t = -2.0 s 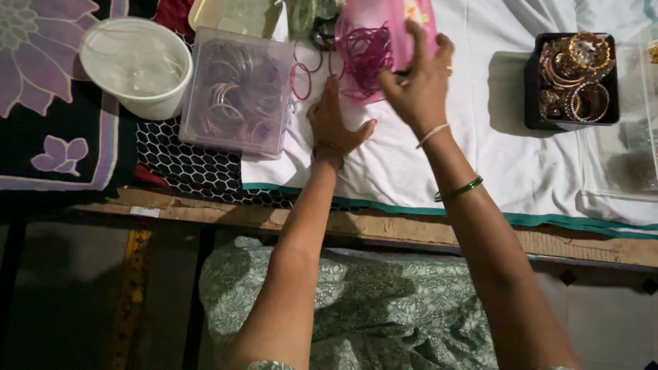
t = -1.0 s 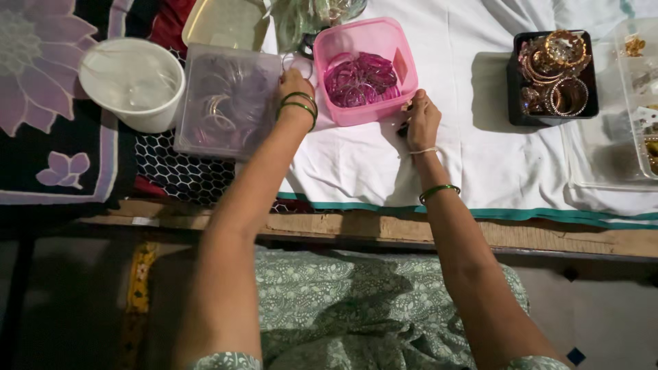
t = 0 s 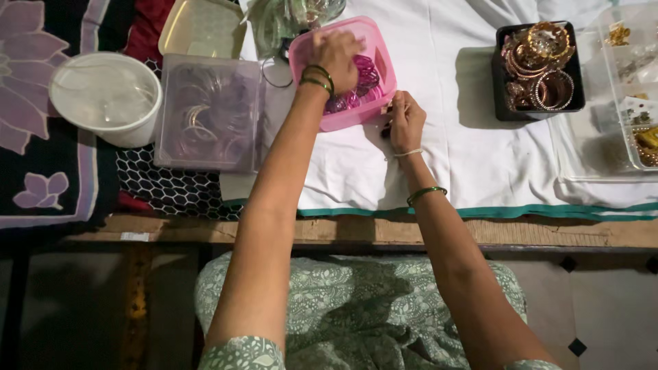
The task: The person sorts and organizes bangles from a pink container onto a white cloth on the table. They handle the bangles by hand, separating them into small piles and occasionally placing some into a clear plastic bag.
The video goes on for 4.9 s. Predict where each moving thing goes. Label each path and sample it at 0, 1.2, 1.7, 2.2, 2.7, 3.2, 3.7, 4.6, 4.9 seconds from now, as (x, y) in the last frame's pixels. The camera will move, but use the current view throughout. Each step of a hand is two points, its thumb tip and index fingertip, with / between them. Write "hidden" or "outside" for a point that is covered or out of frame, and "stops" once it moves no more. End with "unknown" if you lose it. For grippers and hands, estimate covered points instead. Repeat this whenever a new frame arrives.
pink plastic container: (344, 74) (347, 96) stops
bunch of magenta bangles: (352, 82) (354, 57) (354, 57) (360, 53) (335, 31) (337, 33) (340, 47) (342, 55) (345, 51)
black and beige hair clip: (388, 120) hidden (425, 113) stops
left hand: (351, 62)/(364, 45) (352, 58)/(341, 32) (357, 65)/(347, 31) (361, 55)/(346, 20) (340, 34)/(324, 15) (334, 42)/(321, 21) (349, 54)/(332, 18) (348, 50)/(350, 36) (348, 57)/(348, 31)
right hand: (400, 94)/(388, 106) (410, 103)/(417, 89) (358, 51)/(353, 62) (371, 49)/(358, 58) (337, 91)/(337, 84) (364, 59)/(379, 35) (356, 64)/(357, 47) (359, 66)/(367, 69) (362, 55)/(372, 65)

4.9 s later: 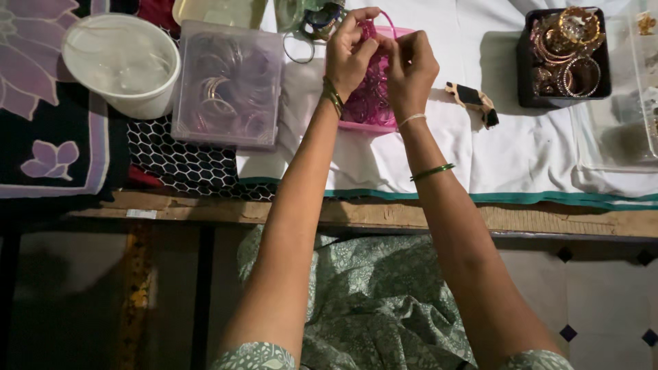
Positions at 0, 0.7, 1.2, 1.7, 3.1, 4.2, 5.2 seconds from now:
bunch of magenta bangles: (372, 33) (360, 32) (357, 31) (355, 30) (354, 33) (361, 39) (354, 39)
left hand: (374, 40)/(377, 11) (369, 32)/(369, 15) (355, 27)/(355, 12) (372, 32)/(356, 13) (358, 25)/(358, 19) (367, 33)/(368, 29) (367, 28)/(371, 31)
right hand: (391, 38)/(401, 49) (371, 74)/(374, 72) (390, 49)/(399, 56) (372, 54)/(380, 53) (418, 37)/(417, 44) (376, 71)/(381, 76) (405, 43)/(403, 38)

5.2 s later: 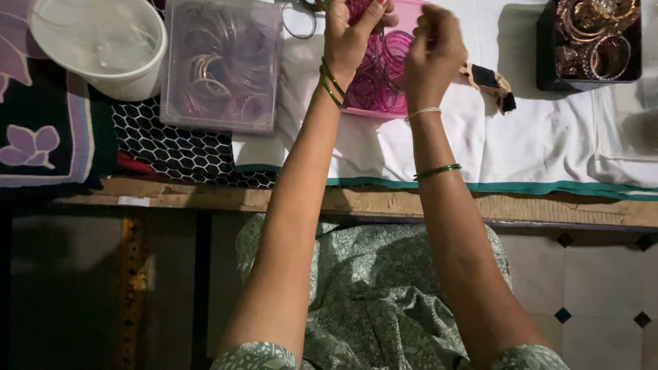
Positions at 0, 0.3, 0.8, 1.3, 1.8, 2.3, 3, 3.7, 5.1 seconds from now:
bunch of magenta bangles: (365, 12) (371, 13) (368, 13) (375, 13) (401, 4) (387, 24) (387, 33) (404, 33) (389, 26)
left hand: (381, 0)/(384, 3) (388, 6)/(389, 9) (381, 14)/outside (394, 19)/outside (399, 18)/outside outside (391, 39)/outside (395, 47)/(394, 10) (392, 39)/(382, 5)
right hand: (422, 18)/(420, 13) (384, 51)/(385, 47) (402, 20)/(410, 29) (393, 38)/(398, 34) (413, 53)/(420, 32) (393, 71)/(405, 69) (415, 39)/(417, 39) (405, 57)/(405, 50) (393, 55)/(401, 43)

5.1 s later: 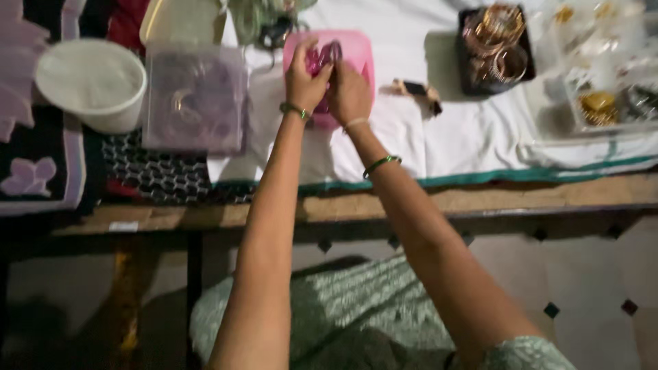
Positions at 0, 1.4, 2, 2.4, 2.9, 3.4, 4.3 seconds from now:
bunch of magenta bangles: (323, 57) (347, 73) (335, 64) (335, 59) (331, 65) (328, 66) (316, 43)
thin dark bangle: (258, 56) (258, 56) (267, 79) (296, 44) hidden hidden hidden
left hand: (328, 66)/(315, 42) (334, 74)/(338, 54) (277, 75)/(271, 72) (297, 61)/(293, 39) (322, 68)/(322, 70) (324, 66)/(318, 76) (312, 52)/(307, 46)
right hand: (330, 78)/(335, 68) (346, 80)/(352, 78) (331, 63)/(328, 63) (327, 67)/(326, 59) (321, 86)/(323, 71) (320, 93)/(319, 80) (357, 76)/(354, 73)

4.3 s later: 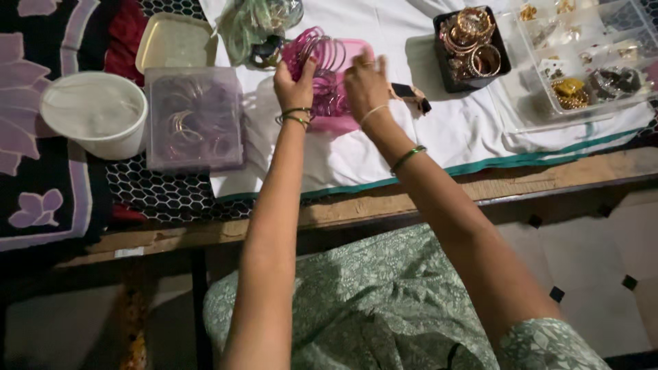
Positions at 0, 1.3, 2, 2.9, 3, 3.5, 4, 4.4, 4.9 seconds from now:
bunch of magenta bangles: (313, 51) (309, 60) (311, 60) (320, 60) (321, 59) (323, 63) (316, 73) (316, 68) (318, 58)
left hand: (310, 60)/(304, 55) (316, 61)/(310, 60) (324, 58)/(311, 52) (334, 67)/(312, 57) (331, 69)/(311, 56) (331, 71)/(312, 61) (336, 72)/(311, 65) (333, 77)/(298, 60) (326, 66)/(292, 47)
right hand: (354, 82)/(350, 79) (333, 57)/(335, 53) (327, 77)/(325, 61) (336, 77)/(332, 59) (338, 80)/(332, 65) (329, 82)/(332, 68) (325, 94)/(329, 83) (343, 72)/(348, 59) (337, 112)/(346, 103)

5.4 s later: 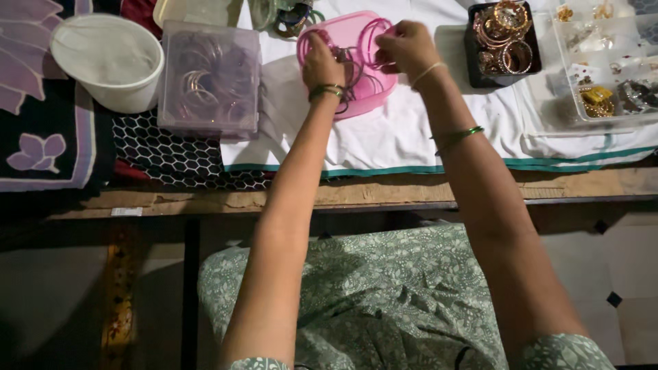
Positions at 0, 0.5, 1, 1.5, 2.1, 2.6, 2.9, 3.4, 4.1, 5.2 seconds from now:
bunch of magenta bangles: (329, 56) (337, 45) (331, 28) (334, 35) (342, 38) (333, 31) (327, 37) (333, 36) (338, 33) (328, 41)
left hand: (339, 53)/(316, 34) (338, 37)/(329, 42) (339, 26)/(333, 33) (335, 32)/(312, 25) (344, 31)/(325, 26) (331, 30)/(311, 25) (335, 35)/(305, 26) (341, 27)/(330, 36) (338, 29)/(331, 38) (325, 33)/(317, 28)
right hand: (378, 36)/(380, 40) (395, 13)/(395, 21) (347, 52)/(336, 45) (334, 96)/(346, 101) (331, 93)/(337, 85) (354, 58)/(361, 56) (372, 16)/(372, 28) (341, 46)/(356, 27) (334, 58)/(334, 39) (364, 34)/(373, 15)

